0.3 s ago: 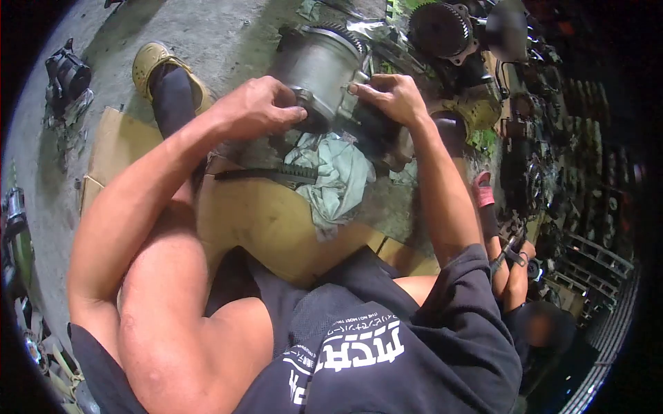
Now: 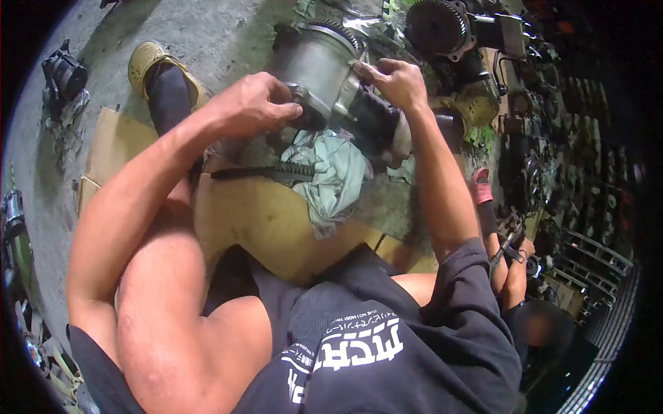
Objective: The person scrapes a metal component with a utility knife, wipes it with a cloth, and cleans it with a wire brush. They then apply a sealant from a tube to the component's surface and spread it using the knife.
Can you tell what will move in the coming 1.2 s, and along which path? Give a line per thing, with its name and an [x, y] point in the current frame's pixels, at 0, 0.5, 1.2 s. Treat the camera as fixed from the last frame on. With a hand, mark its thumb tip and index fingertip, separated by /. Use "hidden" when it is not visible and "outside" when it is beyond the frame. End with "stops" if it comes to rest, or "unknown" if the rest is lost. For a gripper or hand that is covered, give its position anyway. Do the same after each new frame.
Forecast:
small utility knife blade: [355, 65] [344, 81] [341, 190]
right hand: [353, 72]/[371, 75] [349, 77]/[366, 78] [346, 189]/[358, 194]

